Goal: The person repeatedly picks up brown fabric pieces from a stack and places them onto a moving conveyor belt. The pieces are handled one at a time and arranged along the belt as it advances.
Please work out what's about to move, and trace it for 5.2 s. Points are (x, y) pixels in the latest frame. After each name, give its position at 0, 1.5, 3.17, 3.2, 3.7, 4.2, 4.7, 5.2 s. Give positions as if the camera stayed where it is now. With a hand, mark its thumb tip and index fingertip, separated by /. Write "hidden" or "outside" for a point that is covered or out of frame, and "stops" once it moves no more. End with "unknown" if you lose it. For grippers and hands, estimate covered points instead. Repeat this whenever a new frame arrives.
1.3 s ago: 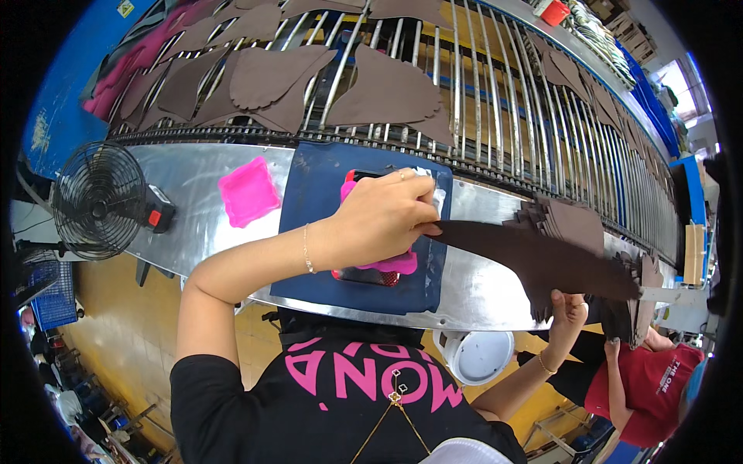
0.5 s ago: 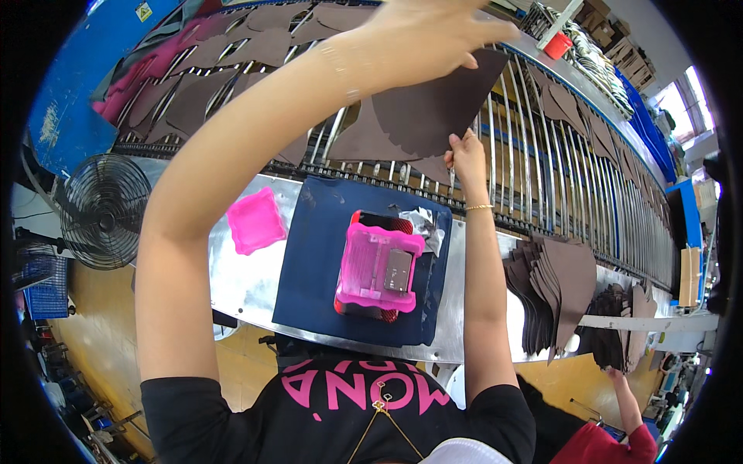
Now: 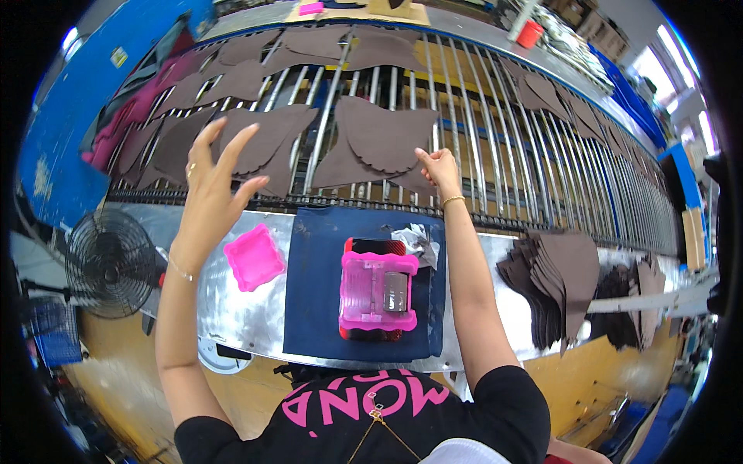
brown fabric piece: (383, 135) (351, 134) stops
brown fabric piece: (574, 269) (604, 235) (493, 230) (508, 200) (318, 57) (311, 79) (295, 79) (295, 79)
left hand: (258, 179)/(253, 128) (351, 225)/(352, 166) (386, 246)/(388, 230) (368, 228)/(370, 206) (231, 212)/(228, 201) (236, 220)/(235, 212) (254, 207)/(257, 203) (323, 153)/(326, 161)
right hand: (419, 153)/(430, 161) (598, 276)/(603, 267) (580, 271)/(578, 282) (574, 250)/(572, 261) (365, 73)/(369, 69) (363, 83)/(365, 72) (438, 144)/(437, 133) (579, 296)/(580, 286)

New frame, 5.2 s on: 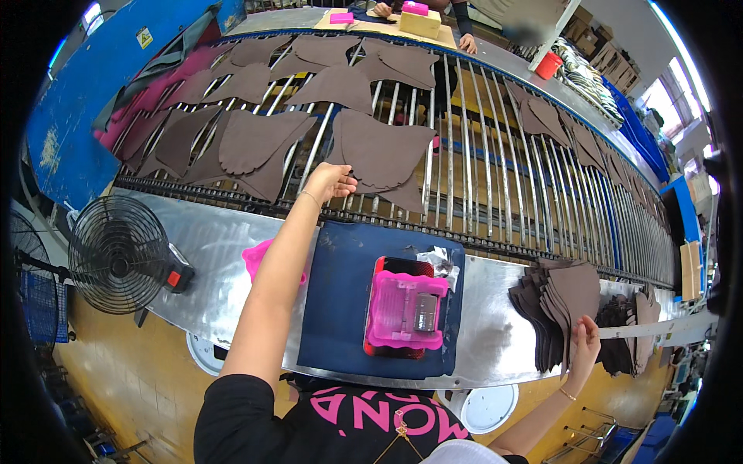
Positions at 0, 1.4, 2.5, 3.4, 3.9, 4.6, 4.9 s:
brown fabric piece: (576, 292) (576, 292) (576, 296) (424, 189) (469, 299) (555, 239) (403, 138)
left hand: (349, 166)/(350, 174) (339, 169)/(335, 177) (315, 205)/(310, 209) (246, 235)/(247, 225) (350, 295)/(349, 290) (541, 204)/(524, 198) (361, 135)/(344, 124)
right hand: (581, 325)/(583, 315) (583, 336)/(586, 331) (582, 333)/(581, 335) (435, 296)/(442, 289) (484, 321)/(487, 316) (611, 311)/(613, 303) (592, 326)/(591, 323)

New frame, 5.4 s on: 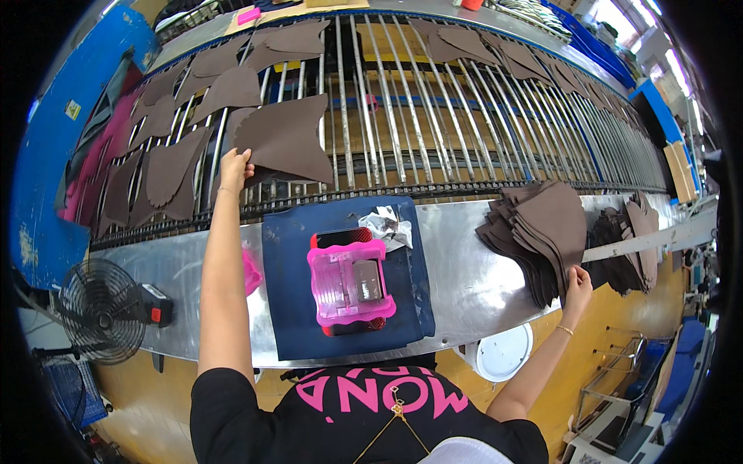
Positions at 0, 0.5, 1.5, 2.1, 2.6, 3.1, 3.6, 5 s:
brown fabric piece: (288, 137) (262, 144) stops
brown fabric piece: (554, 220) (563, 224) (495, 183) (315, 172) (387, 259) (414, 258) (364, 139) (308, 182)
brown fabric piece: hidden hidden hidden (534, 250) (534, 250) (534, 250) (534, 250) (564, 230)
left hand: (249, 149)/(249, 149) (246, 144)/(228, 135) (355, 202)/(336, 141) (169, 261)/(169, 244) (278, 278)/(277, 276) (390, 236)/(379, 230) (249, 202)/(235, 178) (289, 227)/(273, 190)
right hand: (573, 268)/(573, 269) (562, 256)/(577, 266) (586, 223)/(579, 198) (377, 262)/(378, 251) (448, 265)/(449, 255) (552, 218)/(550, 210) (428, 148)/(428, 142) (595, 236)/(607, 228)

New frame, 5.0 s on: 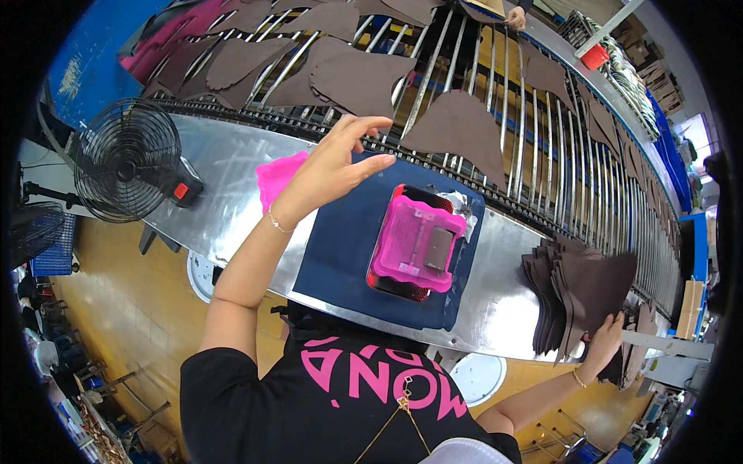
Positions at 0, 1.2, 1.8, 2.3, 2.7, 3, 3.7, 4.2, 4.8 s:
brown fabric piece: (598, 290) (488, 249) (577, 267) (482, 106) (435, 109) stops
brown fabric piece: hidden hidden hidden (585, 284) (585, 284) (585, 284) (588, 286) (554, 160) (437, 197)
left hand: (389, 164)/(389, 123) (368, 218)/(369, 211) (505, 203)/(506, 207) (365, 42)/(361, 16) (278, 102)/(264, 73) (318, 110)/(308, 77) (362, 130)/(361, 93) (382, 134)/(387, 123) (300, 184)/(300, 180)
right hand: (610, 313)/(620, 313) (504, 275)/(508, 269) (614, 294)/(621, 285) (517, 138)/(520, 136) (474, 127)/(480, 129) (564, 210)/(565, 212) (594, 321)/(597, 321) (552, 233)/(561, 217) (475, 257)/(478, 243)

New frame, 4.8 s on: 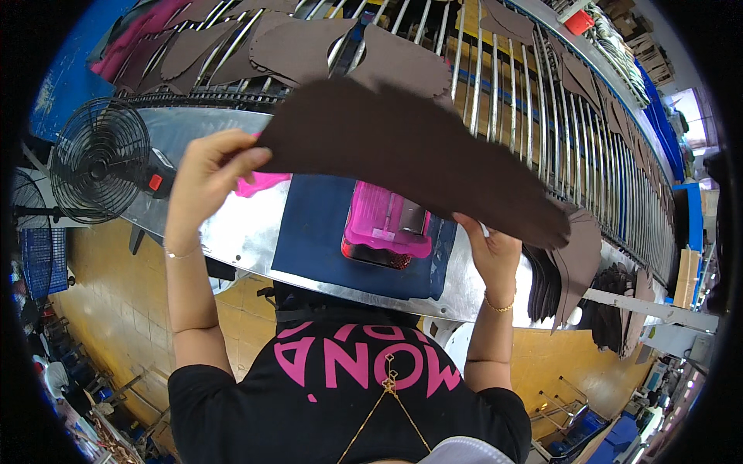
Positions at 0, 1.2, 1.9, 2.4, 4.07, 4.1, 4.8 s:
brown fabric piece: (401, 151) (454, 65) (398, 58) (386, 51) stops
brown fabric piece: (580, 253) (580, 253) (580, 253) (582, 245) (424, 139) (430, 154) (582, 249)
left hand: (263, 156)/(263, 153) (520, 1)/outside (279, 75)/(280, 31) (313, 94)/(320, 52) (268, 163)/(268, 161) (283, 169)/(282, 167) (539, 224)/(534, 197)
right hand: (457, 220)/(459, 204) (479, 93)/(484, 106) (425, 74)/(431, 82) (576, 273)/(586, 282) (457, 227)/(461, 218) (463, 231)/(467, 222) (614, 302)/(618, 294)

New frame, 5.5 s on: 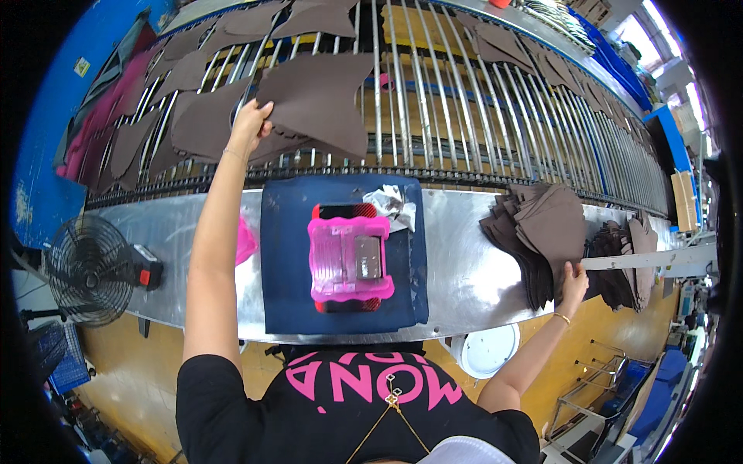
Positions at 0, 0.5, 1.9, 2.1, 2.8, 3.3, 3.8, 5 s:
brown fabric piece: (319, 102) (310, 111) (291, 108) stops
brown fabric piece: (555, 223) (555, 223) (383, 208) (449, 230) (372, 41) (242, 38) (246, 56) (259, 53)
left hand: (272, 102)/(272, 103) (276, 114)/(258, 112) (246, 240)/(250, 239) (308, 245)/(307, 238) (197, 185)/(195, 182) (193, 199)/(195, 195) (201, 202)/(202, 196) (187, 200)/(185, 184)
right hand: (567, 263)/(577, 265) (566, 264)/(582, 272) (434, 248)/(438, 241) (472, 258)/(477, 249) (442, 70)/(441, 66) (281, 37)/(289, 32) (302, 48)/(302, 38) (573, 265)/(583, 267)

